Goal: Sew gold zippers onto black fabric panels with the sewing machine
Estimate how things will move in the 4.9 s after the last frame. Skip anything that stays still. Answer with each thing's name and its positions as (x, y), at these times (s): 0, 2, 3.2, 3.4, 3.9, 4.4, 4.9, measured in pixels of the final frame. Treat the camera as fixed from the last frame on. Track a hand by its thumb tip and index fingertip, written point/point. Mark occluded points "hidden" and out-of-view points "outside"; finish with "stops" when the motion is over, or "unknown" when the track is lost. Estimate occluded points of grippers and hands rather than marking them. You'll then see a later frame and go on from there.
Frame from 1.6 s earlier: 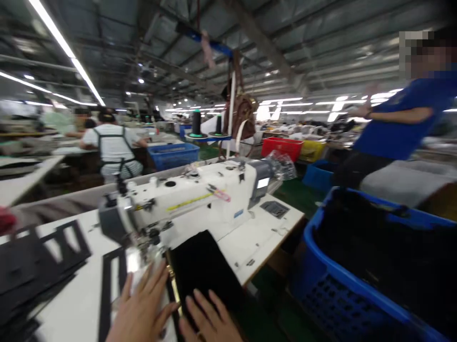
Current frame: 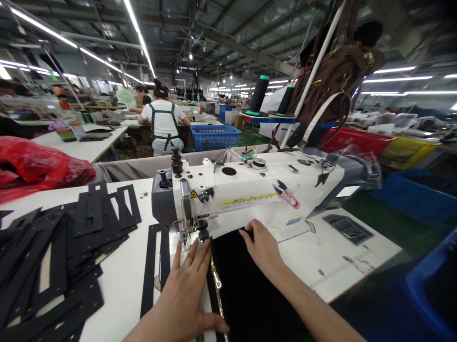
black fabric panel with gold zipper: (246, 290) (239, 293) (236, 300) (236, 285) (237, 273) (235, 275) (238, 283)
black slotted zipper facing strip: (156, 269) (148, 330) (203, 316) (202, 304) (199, 285) (198, 291) (201, 298)
left hand: (226, 333)/(215, 250) outside/(160, 329) (187, 287)/(198, 275) (187, 285)/(196, 274) unknown
right hand: (243, 230)/(247, 233) (221, 283)/(201, 272) (206, 285)/(193, 265) (208, 280)/(198, 257) (198, 291)/(198, 254) (203, 284)/(201, 253) (213, 290)/(193, 265)

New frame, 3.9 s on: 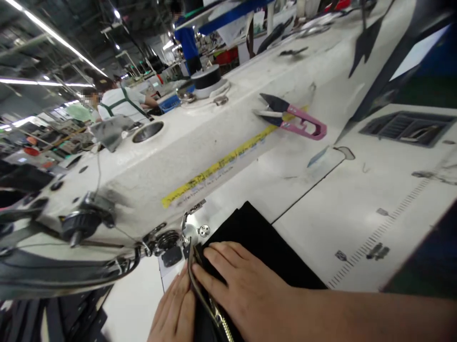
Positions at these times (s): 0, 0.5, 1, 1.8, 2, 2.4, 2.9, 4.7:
black fabric panel with gold zipper: (256, 266) (255, 266) (257, 290) (236, 277) (230, 270) (225, 264) (229, 266) (238, 272)
black slotted zipper facing strip: (207, 309) (209, 312) (216, 324) (207, 308) (203, 301) (197, 297) (200, 301) (209, 290)
right hand: (210, 314)/(194, 266) (212, 304)/(198, 263) (228, 305)/(190, 286) (216, 291)/(182, 272) (212, 284)/(178, 267) stops

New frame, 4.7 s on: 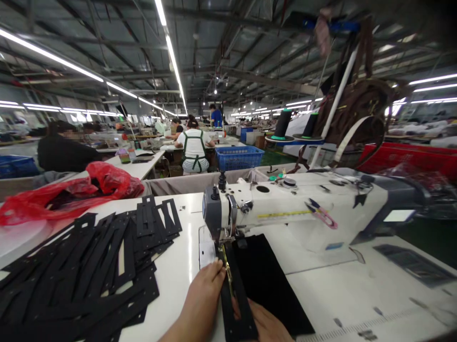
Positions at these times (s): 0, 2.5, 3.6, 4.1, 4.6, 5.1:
black fabric panel with gold zipper: (263, 285) (258, 269) (261, 270) (261, 262) (257, 256) (254, 248)
black slotted zipper facing strip: (234, 290) (230, 276) (232, 279) (231, 267) (229, 259) (226, 255)
left hand: (216, 280)/(227, 271) (219, 265)/(226, 261) (226, 283)/(231, 279) (224, 270)/(229, 268) (222, 263)/(228, 258) (221, 257)/(228, 254)

